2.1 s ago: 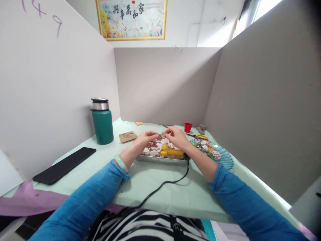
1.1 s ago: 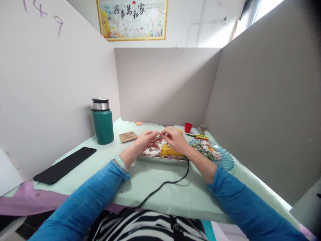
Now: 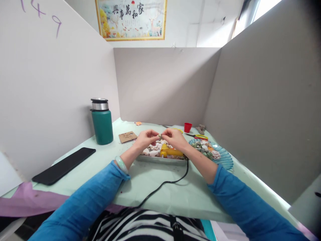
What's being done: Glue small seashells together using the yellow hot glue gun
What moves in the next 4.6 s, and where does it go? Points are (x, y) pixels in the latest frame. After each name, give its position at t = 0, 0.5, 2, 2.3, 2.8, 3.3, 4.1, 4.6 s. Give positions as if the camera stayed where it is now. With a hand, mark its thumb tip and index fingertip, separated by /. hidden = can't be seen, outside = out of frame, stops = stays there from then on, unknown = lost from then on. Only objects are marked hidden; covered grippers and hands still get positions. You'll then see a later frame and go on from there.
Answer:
left hand: (162, 137)/(159, 136) (160, 135)/(157, 133) (162, 138)/(162, 135) (159, 133)/(161, 136) (159, 131)/(160, 140) (162, 138)/(160, 134) (159, 134)/(160, 136) (162, 138)/(161, 133)

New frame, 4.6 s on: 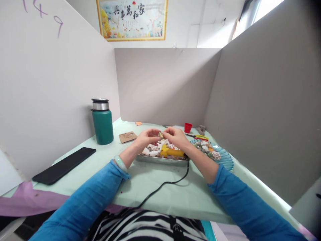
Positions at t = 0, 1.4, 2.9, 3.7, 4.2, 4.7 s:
left hand: (162, 139)/(161, 133) (162, 137)/(160, 130) (160, 133)/(161, 138) stops

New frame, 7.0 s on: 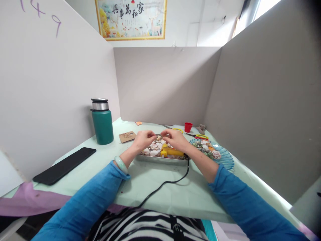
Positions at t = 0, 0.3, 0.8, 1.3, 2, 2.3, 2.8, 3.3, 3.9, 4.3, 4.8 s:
small glued seashell cluster: (159, 137) (158, 135) (158, 136) (160, 133) (160, 134) (170, 132) (204, 144) (202, 146) (201, 153) (206, 159) (206, 159)
left hand: (156, 137)/(156, 139) (159, 136)/(156, 137) (160, 138)/(157, 138) (159, 133)/(159, 132) (159, 134)/(158, 132) (163, 135)/(161, 131) (160, 132)/(158, 130) stops
right hand: (164, 139)/(161, 136) (162, 138)/(160, 134) (161, 138)/(159, 134) (162, 135)/(160, 134) (162, 134)/(161, 133) (172, 133)/(172, 133) (204, 145)/(204, 144) (204, 147)/(204, 146) (203, 154)/(201, 150) (206, 146)/(203, 147) (206, 152)/(214, 158)

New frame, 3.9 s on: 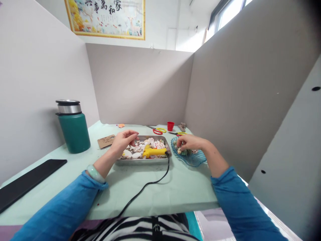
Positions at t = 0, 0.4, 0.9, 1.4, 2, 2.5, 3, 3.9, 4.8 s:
small glued seashell cluster: (180, 150) (184, 156) (184, 156) (187, 157) (152, 136) (146, 138) (151, 138) (179, 145) hidden
left hand: (140, 134)/(138, 134) (138, 134)/(137, 134) (138, 134)/(137, 134) (139, 136)/(138, 136) (147, 142)/(147, 136) (145, 141)/(143, 139) (147, 141)/(146, 136) (145, 141)/(145, 138) (131, 138)/(130, 143)
right hand: (181, 151)/(180, 148) (183, 144)/(182, 144) (184, 149)/(191, 154) (187, 156)/(192, 162) (150, 137)/(151, 138) (152, 137)/(149, 134) (154, 138)/(155, 136) (182, 150)/(182, 148) (153, 153)/(155, 152)

